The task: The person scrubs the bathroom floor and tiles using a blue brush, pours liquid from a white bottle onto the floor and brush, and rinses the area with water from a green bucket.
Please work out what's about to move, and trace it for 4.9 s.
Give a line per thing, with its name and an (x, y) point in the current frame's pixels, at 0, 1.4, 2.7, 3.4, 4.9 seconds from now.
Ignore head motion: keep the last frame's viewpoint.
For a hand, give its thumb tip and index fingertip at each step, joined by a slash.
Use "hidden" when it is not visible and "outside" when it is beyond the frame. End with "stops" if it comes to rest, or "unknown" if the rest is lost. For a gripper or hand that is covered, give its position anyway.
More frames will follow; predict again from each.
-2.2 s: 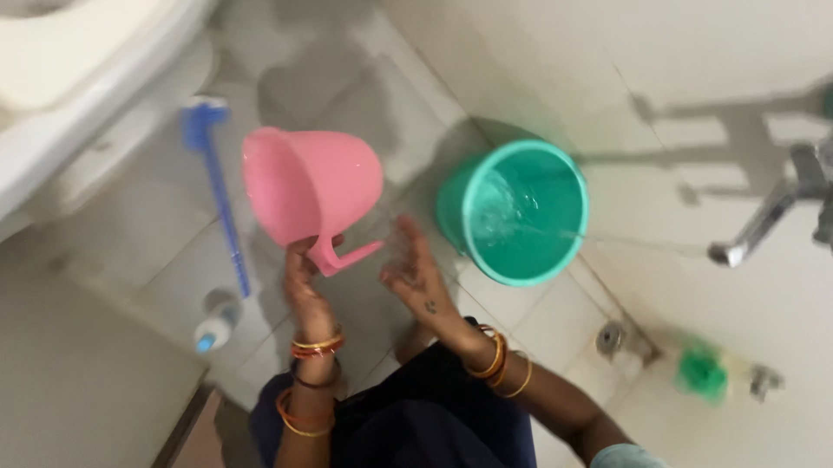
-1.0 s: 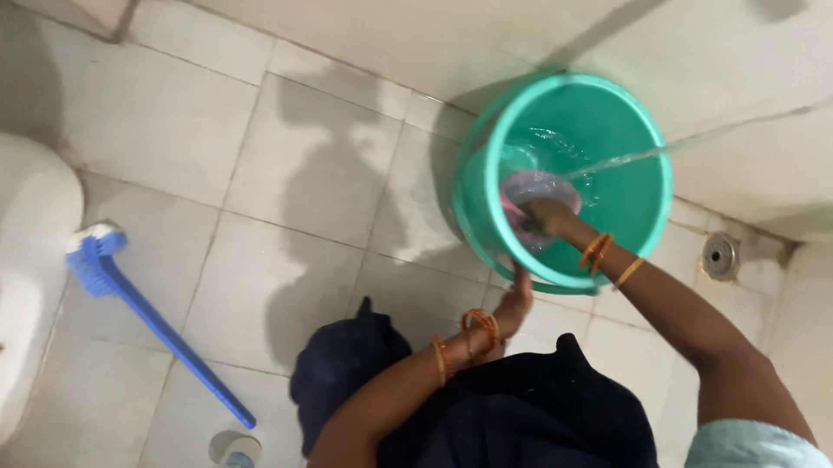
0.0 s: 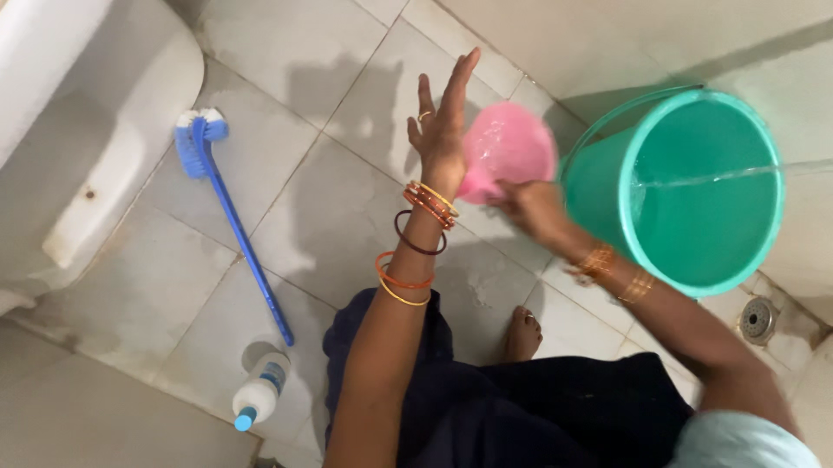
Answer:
pink plastic mug: (508, 151) (463, 195) (473, 241) stops
blue long-handled scrub brush: (234, 225) (234, 225) (207, 218) (422, 125) outside
left hand: (471, 101)/(472, 61) (320, 110)/(318, 38) (320, 130)/(325, 70) (242, 137)/(239, 87) (272, 179)/(271, 138)
right hand: (500, 190)/(495, 199) (423, 187)/(436, 148) (193, 205)/(216, 188) (393, 97)/(404, 78) (331, 16)/outside

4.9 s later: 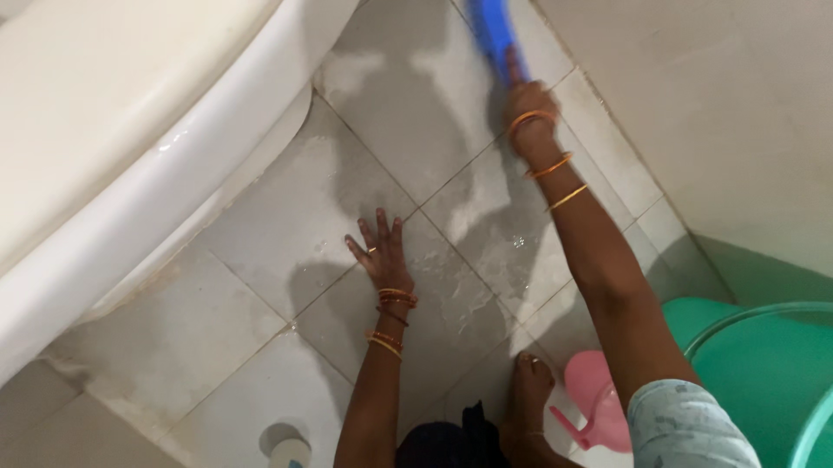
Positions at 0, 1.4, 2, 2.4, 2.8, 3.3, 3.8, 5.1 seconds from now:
blue long-handled scrub brush: (502, 58) (595, 273) (445, 124) (449, 81) (401, 6) (430, 68) (496, 155) (490, 144)
left hand: (380, 257)/(394, 219) (318, 100)/(400, 42) (313, 90)/(398, 27) (333, 84)/(397, 20) (328, 85)/(405, 23) (311, 77)/(420, 15) (314, 75)/(422, 28) (302, 70)/outside
right hand: (502, 119)/(494, 74) (569, 241)/(558, 204) (438, 114)/(400, 69) (441, 87)/(413, 44) (393, 49)/(386, 24) (438, 78)/(398, 23) (509, 157)/(464, 110) (529, 155)/(487, 106)

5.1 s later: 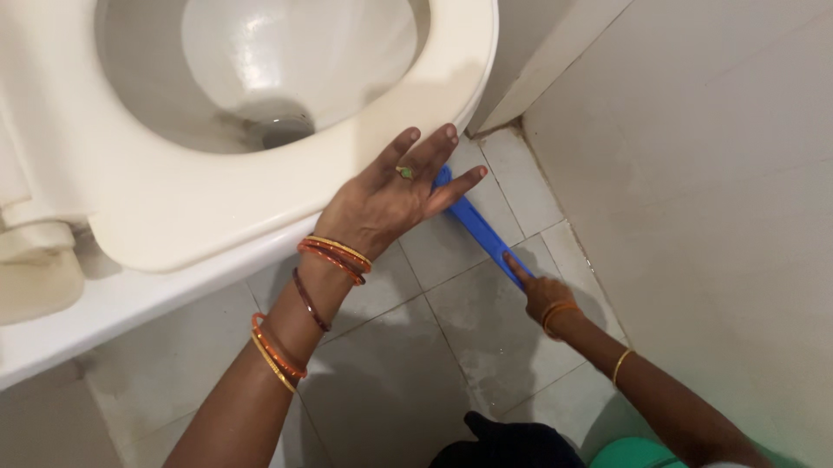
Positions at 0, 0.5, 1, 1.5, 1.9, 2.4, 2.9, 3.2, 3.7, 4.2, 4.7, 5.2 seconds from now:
blue long-handled scrub brush: (505, 257) (478, 274) (469, 269) (460, 263) (456, 319) (454, 308) (583, 352) (600, 328) (583, 337) (486, 329) (473, 338) (511, 356)
left hand: (424, 180)/(486, 165) (415, 180)/(487, 170) (433, 188)/(484, 170) (425, 181)/(478, 168) (439, 179)/(494, 173) (458, 192)/(506, 194) (436, 418)/(495, 376) (423, 435)/(489, 390) (428, 430)/(489, 386) (439, 429)/(499, 391) (471, 425)/(526, 387) (526, 352)/(525, 325)
right hand: (526, 284)/(504, 239) (489, 287)/(465, 248) (413, 198)/(411, 172) (482, 283)/(453, 244) (480, 346)/(454, 300) (475, 352)/(477, 339) (587, 388)/(584, 335) (613, 370)/(605, 321) (594, 373)/(585, 318) (510, 353)/(494, 307) (498, 376)/(491, 337) outside/(574, 443)

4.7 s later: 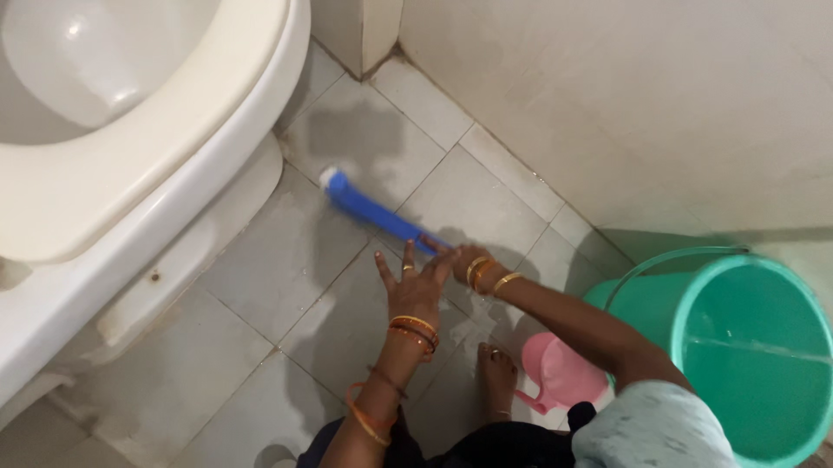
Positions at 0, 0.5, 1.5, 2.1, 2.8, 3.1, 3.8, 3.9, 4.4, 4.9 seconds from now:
blue long-handled scrub brush: (419, 239) (445, 236) (631, 295) outside outside outside outside (747, 194) (777, 76) hidden
left hand: (421, 305)/(455, 251) (454, 224)/(449, 203) (644, 301)/(651, 307) (650, 298)/(653, 284) (519, 304)/(531, 287) (532, 305)/(546, 291) (532, 318)/(551, 301) (523, 310)/(542, 292) (475, 270)/(499, 257) (266, 148)/(337, 94)
right hand: (454, 261)/(436, 231) (524, 299)/(520, 280) outside outside outside outside (803, 68)/outside (675, 139)/(719, 103) (703, 37)/(723, 5) (592, 133)/(611, 109)

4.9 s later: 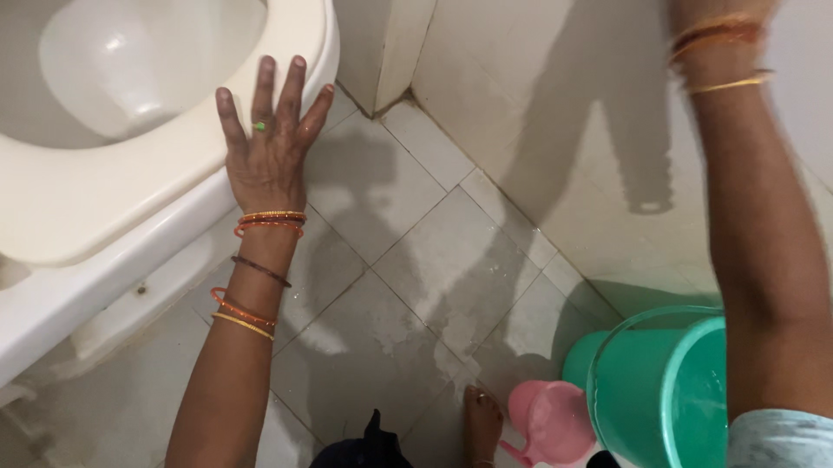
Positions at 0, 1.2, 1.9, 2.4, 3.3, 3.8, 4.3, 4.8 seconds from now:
blue long-handled scrub brush: hidden (507, 243) (557, 155) (571, 100) (563, 122) (444, 111) (397, 191) (398, 174)
left hand: (263, 130)/(321, 82) (282, 102)/(307, 79) (292, 110)/(311, 82) (290, 109)/(319, 82) (301, 113)/(317, 77) (306, 129)/(332, 95) (274, 119)/(326, 89) (294, 125)/(311, 78)
right hand: (571, 145)/(588, 123) (495, 249)/(501, 236) (540, 129)/(549, 130) (553, 73)/(570, 64) (550, 109)/(556, 118) (455, 72)/(444, 96) (410, 137)/(400, 166) (419, 118)/(405, 144)

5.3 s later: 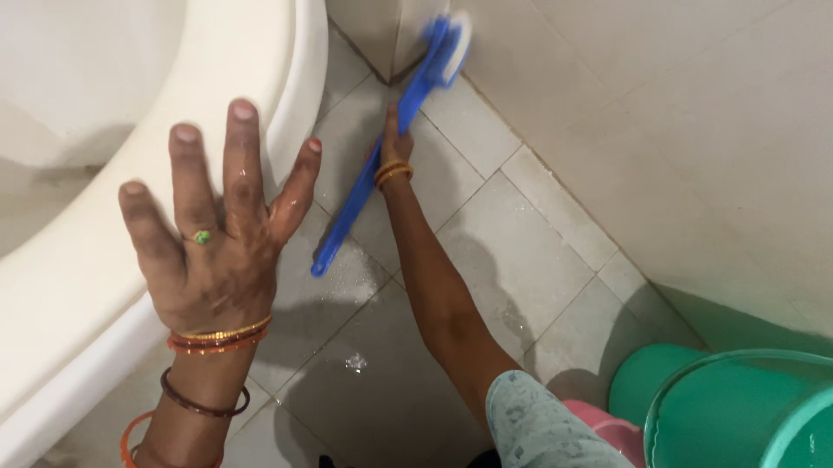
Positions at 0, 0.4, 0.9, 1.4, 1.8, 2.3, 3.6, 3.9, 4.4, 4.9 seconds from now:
blue long-handled scrub brush: (388, 146) (377, 156) (368, 166) (361, 211) (402, 187) (396, 266) (483, 211) (410, 179) (375, 186) (380, 192)
left hand: (267, 184)/(308, 143) (273, 190)/(292, 142) (282, 193)/(261, 139) (273, 189)/(250, 137) (265, 186)/(252, 139) (257, 197)/(264, 155) (273, 212)/(273, 167) (271, 207)/(276, 160) (260, 190)/(232, 134) (249, 195)/(253, 154)
right hand: (396, 105)/(383, 126) (382, 120)/(371, 143) (383, 125)/(368, 151) (377, 148)/(369, 175) (401, 134)/(408, 151) (391, 269)/(403, 242) (457, 217)/(468, 198) (414, 110)/(411, 139) (383, 119)/(376, 143) (384, 127)/(384, 154)

